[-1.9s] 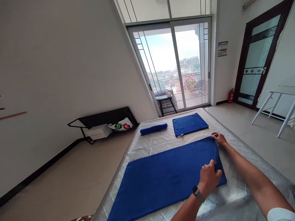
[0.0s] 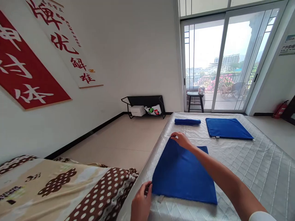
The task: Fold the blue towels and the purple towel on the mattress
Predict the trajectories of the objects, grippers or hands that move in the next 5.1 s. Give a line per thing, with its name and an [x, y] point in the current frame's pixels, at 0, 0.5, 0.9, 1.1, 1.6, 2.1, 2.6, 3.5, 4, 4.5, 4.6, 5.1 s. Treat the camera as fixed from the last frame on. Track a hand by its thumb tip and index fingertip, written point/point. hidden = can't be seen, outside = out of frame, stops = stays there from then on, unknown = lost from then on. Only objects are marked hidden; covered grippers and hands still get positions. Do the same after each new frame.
blue towel: [183, 173] [191, 168] [225, 165] [279, 190] [242, 183] [204, 179] stops
left hand: [150, 184]/[152, 183] [160, 173]/[158, 165] [205, 173]/[200, 165] outside [227, 186]/[226, 188] [172, 189]/[173, 189] [170, 190]/[173, 187] [185, 153]/[183, 146] [179, 147]/[180, 145] [182, 151]/[184, 147] [182, 150]/[183, 147] [181, 148]/[184, 146]
right hand: [170, 137]/[169, 136] [205, 121]/[203, 121] [251, 116]/[244, 115] [288, 116]/[279, 115] [220, 128]/[218, 127] [184, 148]/[181, 148] [217, 156]/[217, 150] stops

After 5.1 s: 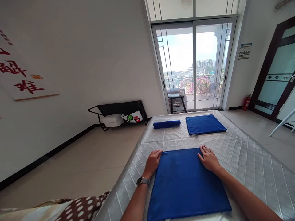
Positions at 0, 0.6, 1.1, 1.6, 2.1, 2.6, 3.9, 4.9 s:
blue towel: [186, 181] [185, 181] [186, 181] [186, 181] [186, 181] [186, 181] [188, 177] [186, 173]
left hand: [161, 153]/[164, 150] [160, 153]/[163, 152] [178, 160]/[178, 152] [167, 156]/[165, 150] [199, 160]/[198, 153] [172, 155]/[169, 149] [161, 152]/[161, 154] [165, 152]/[166, 153]
right hand: [198, 153]/[199, 145] [198, 153]/[199, 146] [198, 153]/[200, 145] [198, 153]/[199, 146] [198, 153]/[199, 146] [199, 152]/[199, 145] [208, 144]/[208, 145] [201, 153]/[201, 146]

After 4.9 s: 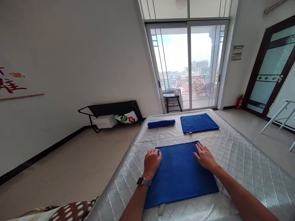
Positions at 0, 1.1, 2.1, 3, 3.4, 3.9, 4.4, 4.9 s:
left hand: [159, 151]/[160, 152] [161, 159]/[156, 152] [180, 166]/[176, 156] [165, 170]/[161, 160] [169, 169]/[164, 159] [188, 177]/[187, 163] [161, 187]/[157, 172] [179, 171]/[174, 161]
right hand: [194, 151]/[195, 144] [193, 155]/[195, 147] [191, 158]/[195, 149] [193, 165]/[196, 155] stops

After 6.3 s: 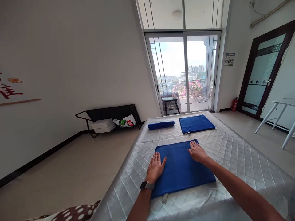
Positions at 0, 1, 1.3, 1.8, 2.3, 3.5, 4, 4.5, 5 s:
left hand: [165, 158]/[159, 153] [191, 150]/[189, 145] [170, 148]/[167, 145] [161, 150]/[158, 146] [171, 151]/[170, 146] [157, 148]/[159, 147] [158, 148]/[159, 148] [158, 147]/[159, 148] [158, 145]/[161, 144]

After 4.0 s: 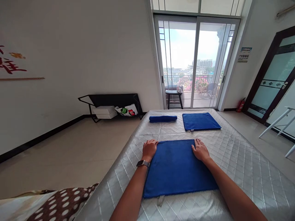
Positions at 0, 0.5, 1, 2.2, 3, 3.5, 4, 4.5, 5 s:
left hand: [157, 142]/[159, 143] [157, 142]/[159, 142] [158, 140]/[161, 139] [193, 156]/[192, 147] [163, 154]/[157, 147] [163, 154]/[158, 147] [156, 153]/[159, 148] [172, 159]/[174, 162] [188, 165]/[191, 159]
right hand: [192, 144]/[194, 139] [192, 144]/[194, 138] [192, 144]/[194, 138] [192, 145]/[194, 138] [192, 144]/[195, 138] [193, 144]/[194, 138] [195, 161]/[197, 152] unknown

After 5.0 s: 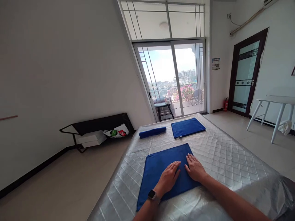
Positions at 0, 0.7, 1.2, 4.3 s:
blue towel: [169, 173] [169, 173] [169, 173] [181, 153]
left hand: [179, 169]/[181, 163] [154, 185]/[151, 173] [154, 184]/[152, 173] unknown
right hand: [185, 164]/[185, 155] [185, 163]/[186, 155] [185, 163]/[186, 155] [221, 134]/[213, 127]

